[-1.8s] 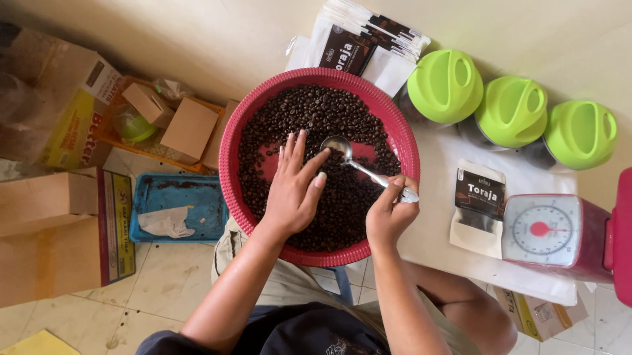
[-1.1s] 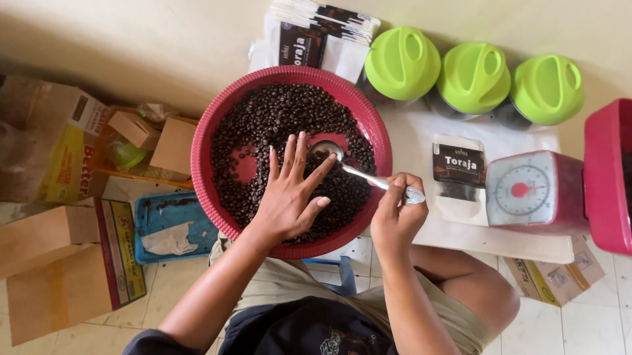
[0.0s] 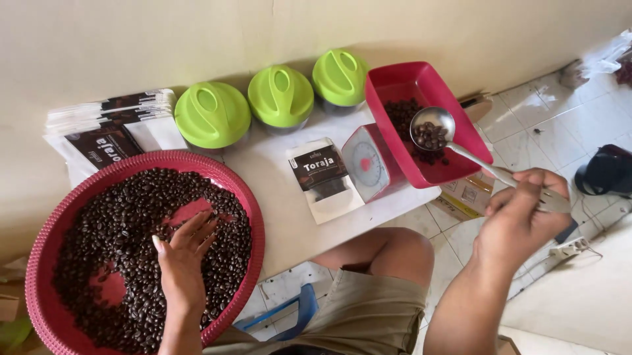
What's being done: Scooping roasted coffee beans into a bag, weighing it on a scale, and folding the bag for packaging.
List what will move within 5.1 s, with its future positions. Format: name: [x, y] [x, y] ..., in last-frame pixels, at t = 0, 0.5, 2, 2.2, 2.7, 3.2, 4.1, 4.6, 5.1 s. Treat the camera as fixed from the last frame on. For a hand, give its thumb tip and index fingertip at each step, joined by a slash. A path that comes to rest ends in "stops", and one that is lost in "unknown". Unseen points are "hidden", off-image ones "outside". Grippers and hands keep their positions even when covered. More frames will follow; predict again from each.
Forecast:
metal spoon: [472, 158] [448, 144] [219, 234] [219, 233] [219, 235] [222, 235] [221, 241] [217, 245] [212, 251]
left hand: [152, 242]/[203, 214] [98, 261]/[154, 229] [80, 303]/[97, 260] [77, 306]/[97, 260] [77, 306]/[103, 261] [116, 300]/[143, 257] [165, 291]/[167, 253] [166, 293]/[168, 255] [156, 292]/[152, 251]
right hand: [533, 181]/[520, 183] [481, 193]/[468, 190] [219, 225]/[217, 241] [222, 225]/[220, 240] [223, 226]/[220, 242] [230, 229]/[228, 244] [229, 233]/[227, 250] [222, 238]/[221, 256] [217, 242]/[216, 262]

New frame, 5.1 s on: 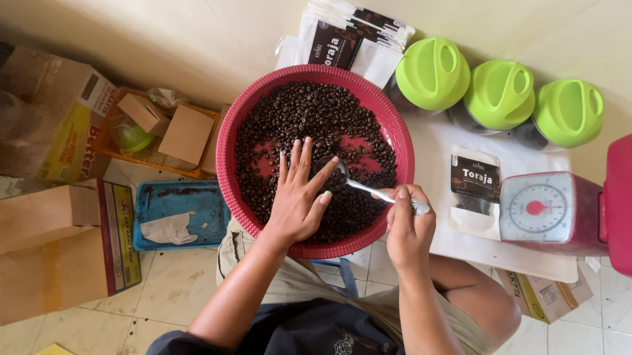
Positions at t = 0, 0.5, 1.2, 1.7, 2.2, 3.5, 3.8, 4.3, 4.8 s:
metal spoon: [367, 189] [376, 188] [420, 201] [620, 240] outside [390, 159] [374, 169] stops
left hand: [330, 193]/[339, 159] [318, 198]/[333, 160] [316, 175]/[341, 153] [392, 180]/[415, 181] [382, 155]/[399, 161] [326, 109]/[315, 88] [317, 63]/[290, 25] [316, 48]/[296, 35] [306, 30]/[285, 21]
right hand: [405, 189]/[387, 203] [416, 192]/[398, 204] [451, 207]/[433, 217] outside/[627, 281] outside [371, 165]/[375, 150] [368, 97]/[374, 80] [385, 57]/[395, 42] [400, 27]/[406, 25]

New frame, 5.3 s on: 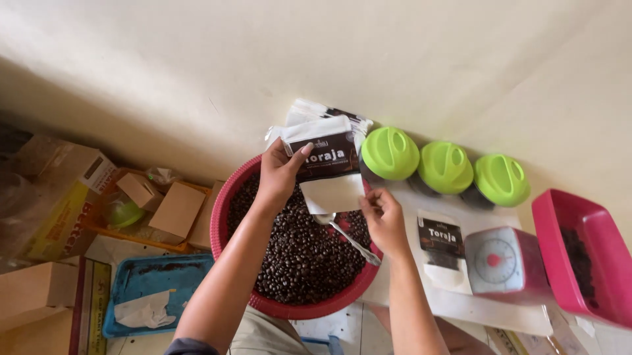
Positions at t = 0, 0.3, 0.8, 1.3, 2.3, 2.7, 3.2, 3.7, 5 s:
white and black Toraja pouch: [324, 163] [369, 202] [371, 186] [375, 195] [387, 218] [395, 208] [386, 207] [336, 222] [316, 217]
left hand: [313, 144]/[310, 137] [367, 188]/[369, 179] [363, 210]/[363, 177] [373, 226]/[373, 190] [385, 233]/[377, 246] [378, 230]/[376, 236] [403, 254]/[386, 230] [325, 207]/[342, 207] [270, 189]/[306, 193]
right hand: [361, 199]/[365, 200] [390, 194]/[393, 177] [364, 224]/[370, 209] [370, 229]/[369, 217] [389, 235]/[385, 242] [416, 231]/[409, 237] [391, 238]/[392, 210] [369, 234]/[374, 219] [367, 260]/[366, 245]

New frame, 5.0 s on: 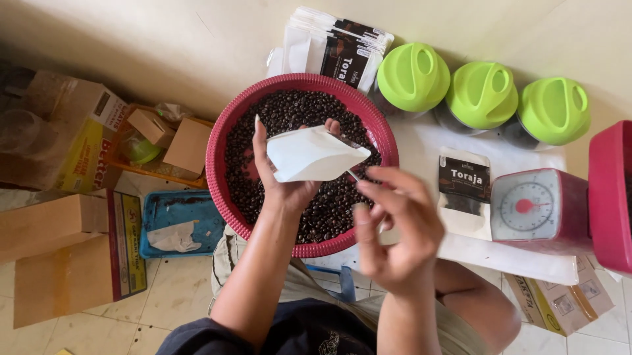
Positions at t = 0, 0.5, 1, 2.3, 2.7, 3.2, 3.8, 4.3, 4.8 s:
pink rectangular scale tray: [613, 197] [613, 197] [613, 197] [613, 197] [613, 197] [613, 197] [613, 197] outside [472, 160]
white and black Toraja pouch: [314, 155] [325, 165] [382, 161] [384, 170] [369, 169] [378, 163] [524, 192] [590, 213] [414, 173]
left hand: [256, 121]/[306, 128] [294, 127]/[312, 118] [357, 174]/[351, 111] [335, 131]/[339, 116] [378, 196]/[389, 137] [393, 193]/[378, 120] [520, 248]/[540, 143] [609, 266]/[611, 194] [423, 227]/[435, 154]
right hand: [359, 207]/[359, 189] [358, 211]/[357, 186] [398, 190]/[414, 177] [413, 207]/[414, 194] [379, 181]/[388, 170] [368, 209]/[371, 193] outside outside [552, 203]/[531, 179]

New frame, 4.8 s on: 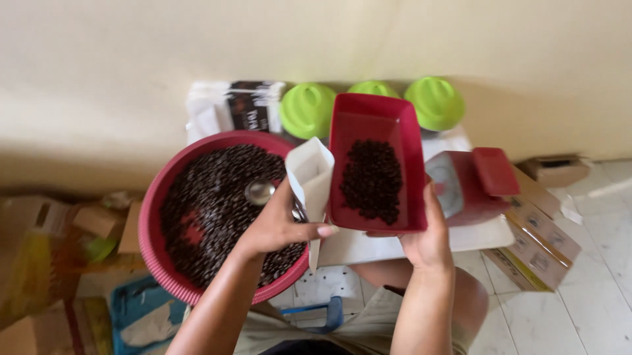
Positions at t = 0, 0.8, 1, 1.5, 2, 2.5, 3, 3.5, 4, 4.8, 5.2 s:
pink rectangular scale tray: [376, 163] [294, 154] [300, 143] [280, 112] [267, 113] [260, 114] [242, 114] [234, 115] [235, 119] [287, 117] [248, 140]
white and black Toraja pouch: [310, 192] [191, 212] [201, 211] [225, 209] [229, 206] [229, 203] [227, 201] [230, 200] [230, 198] [202, 193] [176, 195]
left hand: [330, 236]/[324, 170] [229, 251]/[170, 174] [237, 245]/[181, 175] [263, 244]/[210, 172] [267, 237]/[214, 171] [269, 232]/[212, 168] [269, 227]/[210, 166] [271, 225]/[213, 165] [269, 223]/[212, 163] [244, 214]/[162, 164] [224, 206]/[124, 170]
right hand: [430, 182]/[412, 166] [325, 165]/[334, 140] [333, 161]/[346, 133] [311, 148]/[328, 101] [297, 161]/[312, 108] [293, 175]/[306, 120] [278, 186]/[288, 130] [272, 192]/[280, 141] [276, 204]/[286, 169] [298, 201]/[329, 167] [283, 219]/[299, 199]

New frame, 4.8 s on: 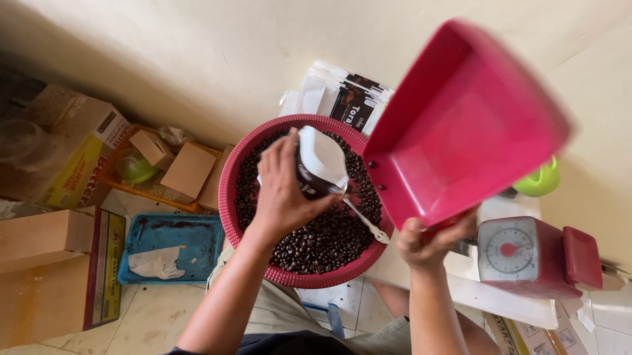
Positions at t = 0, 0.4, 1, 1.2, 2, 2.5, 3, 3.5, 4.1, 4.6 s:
pink rectangular scale tray: [459, 133] [415, 141] [382, 148] [380, 152] [465, 180] [551, 246] [614, 274] [606, 253] [626, 253] [626, 253]
white and black Toraja pouch: [316, 168] [298, 161] [314, 165] [315, 163] [357, 200] [422, 221] [450, 227] [445, 222] [444, 205] [408, 214]
left hand: [343, 201]/[295, 127] [333, 188]/[266, 120] [346, 193]/[284, 126] [347, 193]/[285, 126] [386, 243]/[336, 152] [438, 262]/[413, 180] [465, 269]/[448, 185] [462, 263]/[438, 179] [489, 256]/[417, 159] [409, 227]/[397, 222]
right hand: [408, 211]/[468, 193] [385, 222]/[430, 212] [372, 220]/[405, 221] [370, 222]/[401, 222] [447, 244]/[484, 204] [585, 325]/[587, 298] outside outside [438, 239]/[447, 209] [407, 219]/[406, 241]

